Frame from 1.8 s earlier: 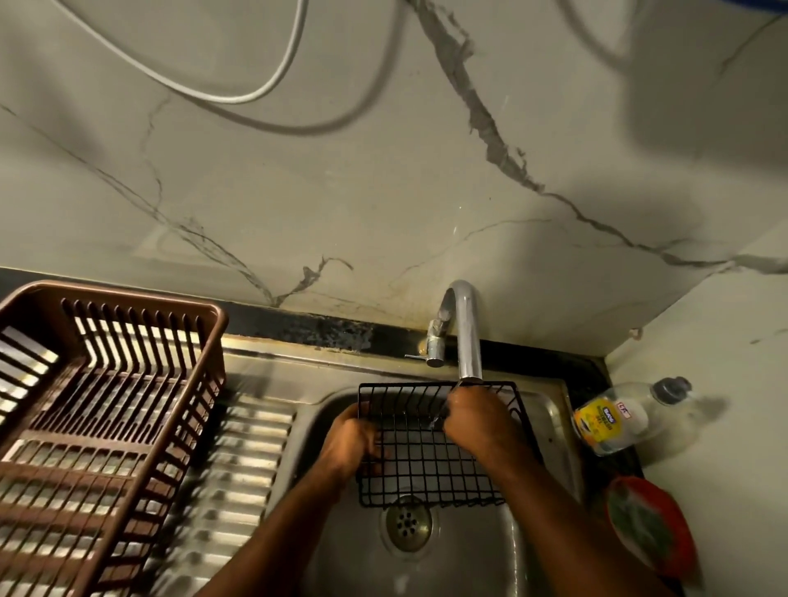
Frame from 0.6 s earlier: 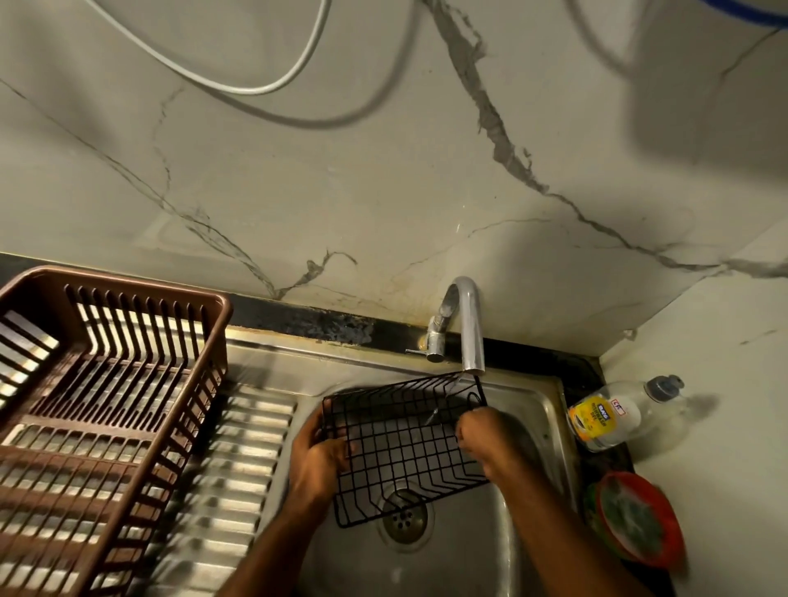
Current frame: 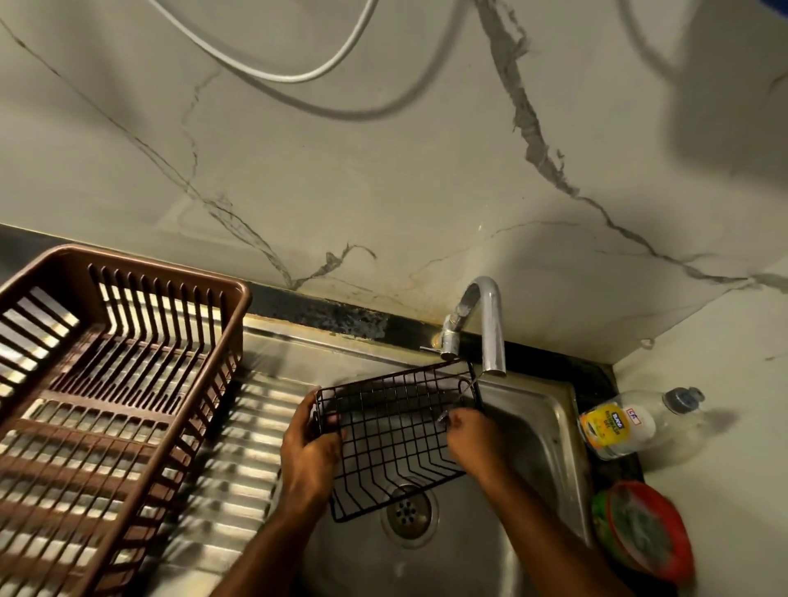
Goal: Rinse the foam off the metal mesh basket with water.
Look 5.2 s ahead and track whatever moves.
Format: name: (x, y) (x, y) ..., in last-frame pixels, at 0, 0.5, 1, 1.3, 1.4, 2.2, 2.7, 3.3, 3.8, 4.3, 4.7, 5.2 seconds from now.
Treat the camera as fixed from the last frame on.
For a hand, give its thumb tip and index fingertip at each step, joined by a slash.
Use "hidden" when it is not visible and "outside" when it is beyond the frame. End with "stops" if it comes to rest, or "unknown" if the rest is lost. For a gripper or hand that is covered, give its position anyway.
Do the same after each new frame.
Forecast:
black wire mesh basket: (396, 441) (419, 426) (447, 408) (474, 401) (476, 398) hidden hidden (486, 441) (474, 441) (448, 441) (440, 437) (441, 442)
left hand: (334, 446)/(324, 390) (344, 439)/(340, 367) (370, 414)/(370, 345) (391, 404)/(388, 339) (392, 401)/(389, 335) unknown
right hand: (452, 427)/(444, 428) (367, 490)/(370, 458) (431, 445)/(458, 424) (378, 466)/(374, 422) (416, 476)/(410, 407) unknown

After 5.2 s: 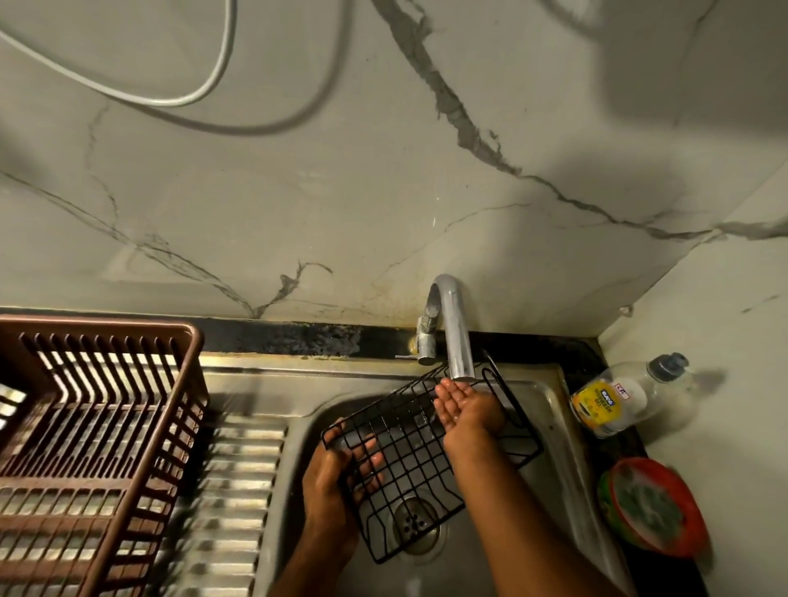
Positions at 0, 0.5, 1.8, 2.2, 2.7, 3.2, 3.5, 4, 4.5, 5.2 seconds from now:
black wire mesh basket: (428, 455) (435, 451) (442, 439) (438, 442) (455, 449) (464, 472) (461, 469) (440, 450) (467, 450) (470, 448)
left hand: (345, 447)/(348, 423) (355, 446)/(357, 421) (362, 436)/(360, 402) (355, 422)/(364, 399) (366, 410)/(381, 393) (376, 413)/(395, 410) (376, 414)/(395, 409) (366, 398)/(381, 392) (383, 399)/(400, 393) (377, 408)/(393, 398)
right hand: (471, 407)/(449, 388) (453, 392)/(459, 384) (379, 433)/(426, 424) (469, 381)/(449, 376) (404, 418)/(380, 427) (401, 416)/(381, 421) (399, 461)/(377, 475) (445, 460)/(445, 481) (419, 394)/(400, 401) (399, 408)/(375, 399)

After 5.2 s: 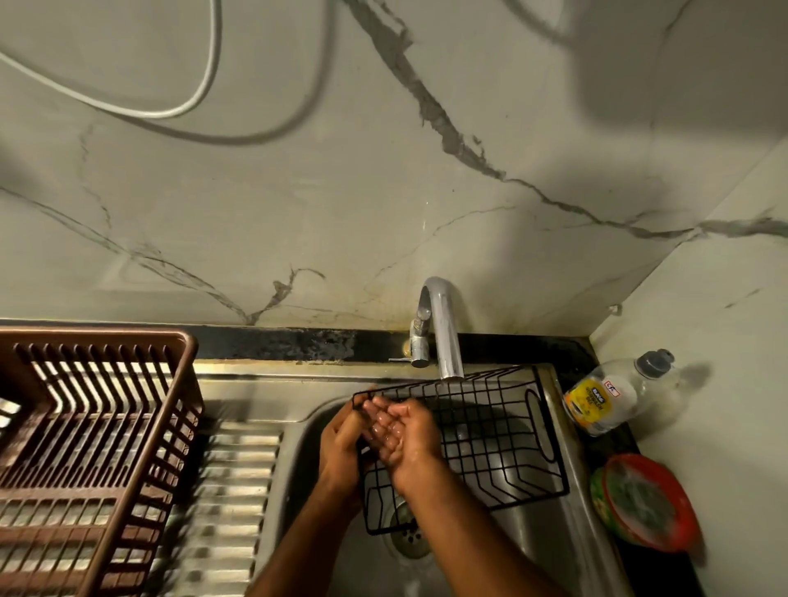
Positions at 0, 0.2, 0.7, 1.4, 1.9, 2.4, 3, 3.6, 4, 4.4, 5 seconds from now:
black wire mesh basket: (463, 448) (445, 454) (413, 469) (443, 485) (439, 486) (458, 487) (444, 482) (428, 475) (431, 449) (427, 430) (435, 459)
left hand: (370, 410)/(386, 400) (359, 427)/(370, 407) (335, 477)/(340, 461) (410, 453)/(407, 417) (401, 473)/(403, 426) (415, 471)/(425, 427) (402, 471)/(410, 432) (374, 470)/(371, 435) (378, 453)/(371, 428) (382, 455)/(364, 424) (346, 441)/(355, 441)
right hand: (393, 410)/(369, 402) (443, 399)/(418, 393) (465, 459)/(495, 423) (480, 451)/(478, 412) (443, 424)/(428, 413) (462, 399)/(442, 385) (415, 416)/(393, 409) (437, 433)/(424, 419) (454, 422)/(433, 405) (502, 483)/(540, 436) (517, 441)/(491, 404)

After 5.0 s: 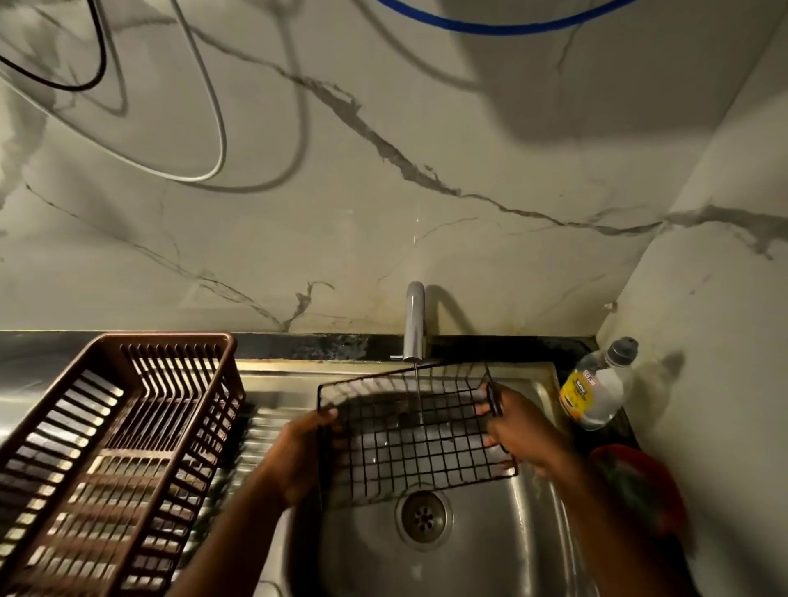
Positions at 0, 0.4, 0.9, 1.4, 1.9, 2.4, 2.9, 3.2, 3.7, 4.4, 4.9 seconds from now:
black wire mesh basket: (414, 436) (411, 445) (420, 439) (432, 434) (440, 449) (450, 441) (423, 447) (434, 452) (416, 460) (429, 463) (418, 462)
left hand: (336, 415)/(350, 420) (331, 427)/(349, 419) (341, 433)/(358, 412) (355, 434)/(370, 414) (408, 440)/(387, 383) (431, 407)/(448, 379) (440, 381)/(444, 377) (452, 377)/(436, 374) (425, 359)/(425, 383) (440, 358)/(443, 381) (444, 364)/(438, 383)
right hand: (490, 424)/(468, 391) (434, 406)/(429, 399) (394, 417)/(374, 410) (388, 420)/(369, 416) (466, 388)/(435, 380) (461, 384)/(431, 386) (425, 393)/(411, 407) (443, 401)/(429, 416) (425, 426)/(411, 455) (449, 411)/(424, 435) (410, 387)/(405, 394)

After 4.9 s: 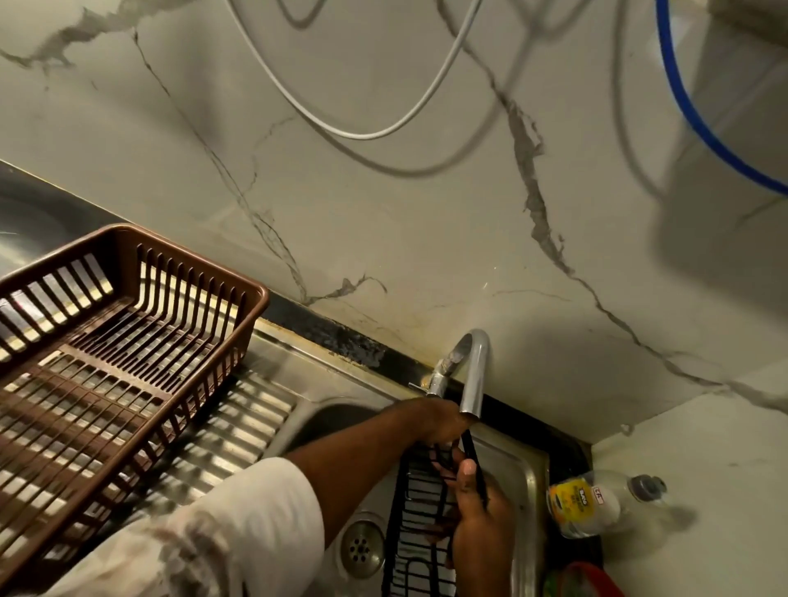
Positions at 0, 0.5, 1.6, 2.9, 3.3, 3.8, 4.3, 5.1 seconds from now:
black wire mesh basket: (426, 517) (433, 518) (430, 505) (460, 533) (462, 511) (442, 517) (437, 511) (440, 491)
left hand: (477, 423)/(456, 436) (481, 420)/(468, 435) (490, 421)/(468, 459) (516, 431)/(499, 456) (461, 419)/(467, 432) (502, 417)/(490, 438) (483, 419)/(488, 426) (481, 423)/(463, 445)
right hand: (467, 447)/(446, 446) (456, 501)/(459, 475) (485, 425)/(458, 454) (503, 460)/(486, 501) (522, 449)/(505, 504) (494, 465)/(480, 500) (484, 462)/(469, 498) (504, 464)/(477, 480)

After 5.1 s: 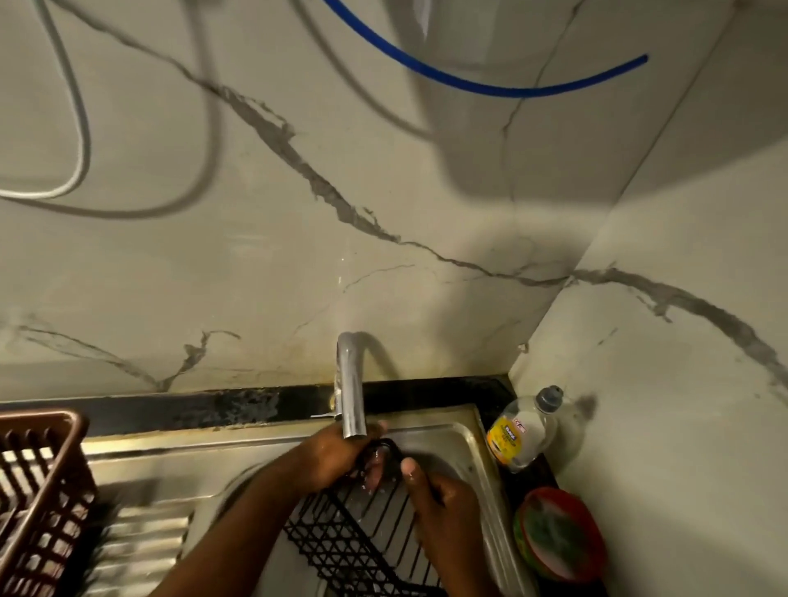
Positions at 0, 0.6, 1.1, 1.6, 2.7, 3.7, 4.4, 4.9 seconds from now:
black wire mesh basket: (367, 524) (368, 523) (371, 528) (369, 510) (367, 519) (359, 515) (368, 510) (363, 506)
left hand: (385, 425)/(378, 457) (374, 438)/(357, 444) (392, 439)/(384, 460) (355, 417)/(352, 415) (382, 399)/(375, 409) (371, 422)/(356, 454) (372, 406)/(362, 422) (366, 412)/(347, 412)
right hand: (409, 465)/(402, 487) (420, 450)/(416, 473) (394, 450)/(401, 473) (417, 423)/(422, 468) (425, 430)/(417, 471) (367, 450)/(379, 452) (388, 436)/(381, 452) (413, 408)/(410, 461)

